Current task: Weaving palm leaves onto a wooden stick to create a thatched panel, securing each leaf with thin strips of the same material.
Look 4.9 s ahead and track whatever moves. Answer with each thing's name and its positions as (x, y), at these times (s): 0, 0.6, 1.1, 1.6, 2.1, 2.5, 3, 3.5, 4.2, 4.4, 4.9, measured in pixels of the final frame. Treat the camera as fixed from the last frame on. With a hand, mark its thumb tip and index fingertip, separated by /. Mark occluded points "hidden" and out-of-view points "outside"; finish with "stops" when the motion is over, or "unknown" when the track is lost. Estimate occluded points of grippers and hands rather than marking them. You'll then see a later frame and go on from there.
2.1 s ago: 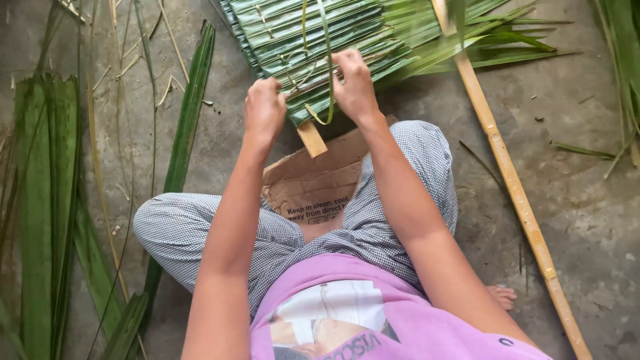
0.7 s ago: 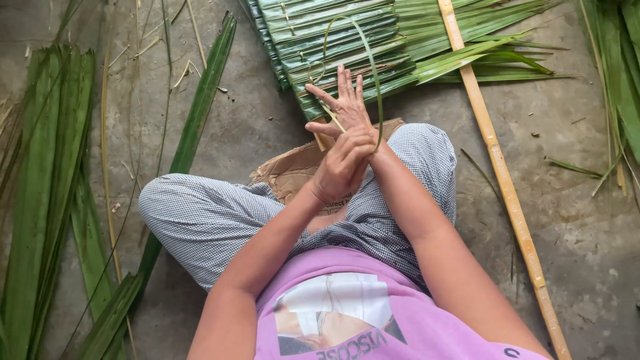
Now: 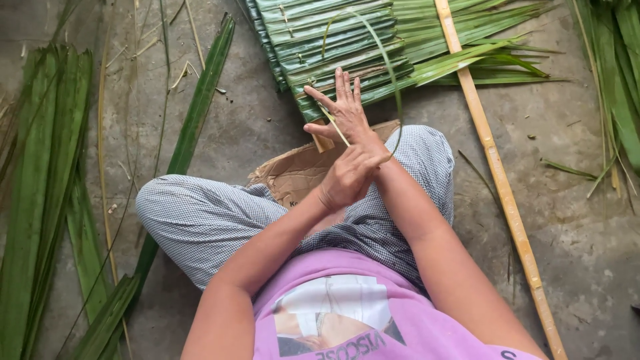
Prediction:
thin palm stitching strip: (396, 88) (402, 74) (391, 74) (385, 64) (358, 83) (389, 31) (390, 20) (396, 28) (389, 32) (387, 34) (395, 38)
bundle of long palm leaves: (36, 185) (36, 185) (36, 185) (36, 185) (22, 203) (24, 205) (53, 204) (56, 205) (58, 207) (79, 209) (120, 206)
bunch of thin palm midribs: hidden hidden hidden hidden hidden outside outside outside outside outside (39, 179)
left hand: (376, 171)/(388, 155) (369, 159)/(377, 154) (372, 166)/(377, 157) (235, 134)/(232, 116) (73, 182)/(24, 187) (27, 183)/(17, 193) (54, 179)/(38, 193) (40, 190)/(24, 205) (55, 184)/(45, 199) (63, 182)/(52, 202) (114, 180)/(108, 189)
right hand: (307, 127)/(306, 87) (303, 127)/(305, 85) (303, 125)/(305, 84) (317, 124)/(324, 73) (372, 102)/(368, 96) stops

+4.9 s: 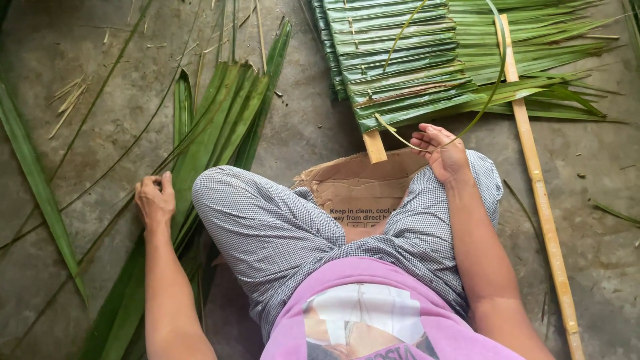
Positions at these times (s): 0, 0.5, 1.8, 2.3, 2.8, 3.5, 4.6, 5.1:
thatched palm panel on wooden stick: (397, 56) (397, 56) (397, 56) (397, 56) (392, 58) (393, 57) (386, 64) (399, 54)
thin palm stitching strip: (501, 75) (501, 71) (493, 69) (496, 71) (467, 86) stops
bunch of thin palm midribs: (120, 165) (105, 166) (97, 124) (99, 111) stops
left hand: (170, 173)/(162, 181) (196, 150)/(167, 139) (96, 134)/(74, 113) (190, 165)/(168, 159) (180, 161)/(153, 152) (227, 133)/(225, 127) (237, 141)/(232, 140) (249, 129)/(241, 130)
right hand: (430, 128)/(424, 124) (432, 128)/(426, 124) (428, 127)/(421, 121) (424, 128)/(418, 124) (373, 153)/(370, 153) (368, 147)/(364, 147) (366, 160)/(367, 155) (384, 137)/(373, 136)

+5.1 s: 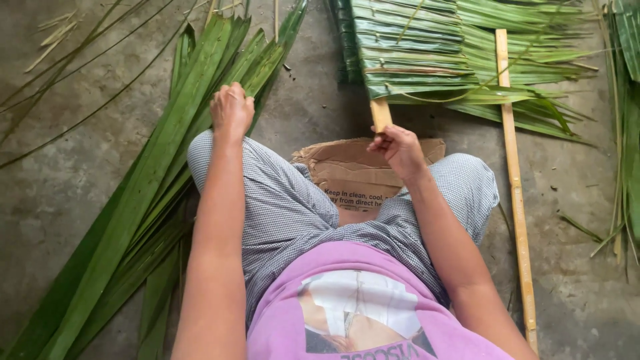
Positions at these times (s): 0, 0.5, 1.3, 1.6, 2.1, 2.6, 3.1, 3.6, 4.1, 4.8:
thatched palm panel on wooden stick: (415, 45) (449, 18) (461, 18) (471, 18) (470, 15) (483, 11) (487, 6) (485, 4) (471, 4) (464, 26)
finished dark green thatch panel: (348, 40) (348, 40) outside outside outside outside outside outside outside (409, 34)
finished dark green thatch panel: hidden hidden (378, 12) (378, 12) (382, 16) outside (396, 13) (397, 15) (394, 17) (375, 33)
left hand: (250, 99)/(241, 99) (378, 69)/(370, 64) (389, 60)/(402, 48) (351, 74)/(348, 65) (378, 73)/(373, 57) (395, 58)/(404, 36) (387, 69)/(391, 51) (386, 66)/(394, 52) (385, 66)/(389, 54) (354, 63)/(361, 69)
right hand: (387, 126)/(376, 124) (442, 127)/(422, 118) (493, 72)/(464, 54) (520, 57)/(481, 40) (518, 57)/(479, 40) (528, 64)/(502, 31) (533, 63)/(504, 31) (533, 62)/(505, 31) (517, 63)/(480, 43) (447, 119)/(432, 127)

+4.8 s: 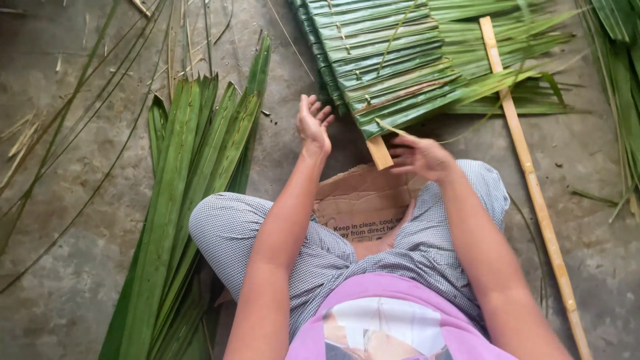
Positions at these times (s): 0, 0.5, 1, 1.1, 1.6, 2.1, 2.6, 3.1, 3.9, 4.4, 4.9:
thatched palm panel on wooden stick: (385, 58) (416, 78) (416, 78) (416, 78) (416, 78) (416, 78) (416, 78) (416, 78) (416, 78) (416, 78) (372, 19)
bundle of long palm leaves: (172, 215) (172, 215) (172, 215) (172, 215) (172, 215) (172, 215) (172, 215) (172, 215) (162, 185) (149, 141) (149, 141)
pair of glossy dark green palm leaves: hidden hidden hidden hidden hidden hidden hidden hidden (143, 187) (127, 162) (62, 109)
left hand: (302, 95)/(313, 95) (300, 106)/(304, 100) (297, 111)/(300, 104) (299, 113)/(301, 105) (269, 107)/(269, 99) (154, 152)/(152, 146) (168, 245)/(146, 239) (163, 217)/(151, 206) (147, 194)/(143, 189) (110, 170)/(111, 167) (36, 144)/(49, 137)
right hand: (406, 131)/(394, 140) outside/(627, 131) unknown

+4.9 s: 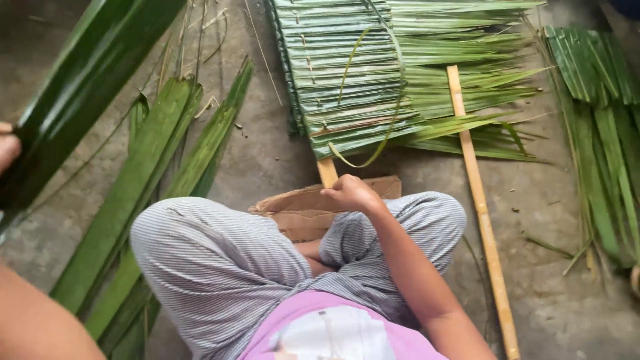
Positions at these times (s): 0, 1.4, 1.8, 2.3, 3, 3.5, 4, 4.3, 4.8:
thatched palm panel on wooden stick: (342, 72) (328, 81) stops
pair of glossy dark green palm leaves: (50, 115) (306, 164) (300, 168) (302, 161) (301, 161) (304, 157) stops
left hand: (16, 145)/(32, 139) (295, 159)/(295, 157) (288, 144)/(293, 143) (290, 142)/(294, 141) (288, 150)/(291, 149) (295, 163)/(291, 139) (298, 177)/(299, 145) stops
right hand: (325, 193)/(337, 201) (348, 153)/(355, 157) (348, 162)/(353, 169) (349, 155)/(356, 167) (349, 154)/(355, 164) (361, 146)/(367, 152) (360, 143)/(367, 148) (346, 143)/(349, 151) (317, 146)/(323, 152)

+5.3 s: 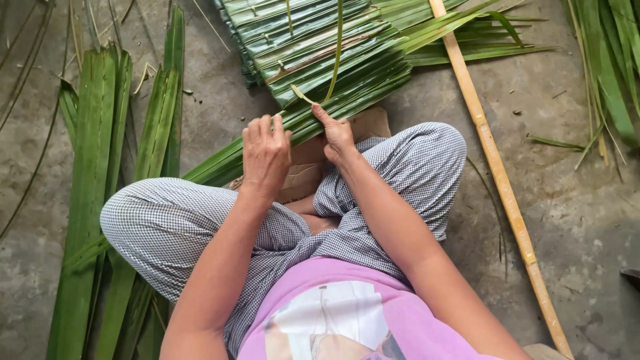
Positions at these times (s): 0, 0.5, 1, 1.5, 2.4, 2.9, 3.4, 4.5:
pair of glossy dark green palm leaves: (298, 122) (298, 122) (307, 127) (317, 119) (345, 104) (342, 105) (340, 111) (335, 98)
left hand: (291, 133)/(277, 115) (283, 135)/(268, 130) (308, 117)/(294, 136) (301, 112)/(298, 116) (301, 112)/(300, 114) (301, 113)/(299, 114) (283, 109)/(293, 109) (277, 107)/(289, 109)
right hand: (314, 104)/(321, 110) (314, 104)/(319, 112) (315, 105)/(321, 113) (315, 111)/(325, 128) (374, 69)/(382, 93) (363, 82)/(374, 93) (361, 88)/(373, 98) (358, 71)/(370, 88)

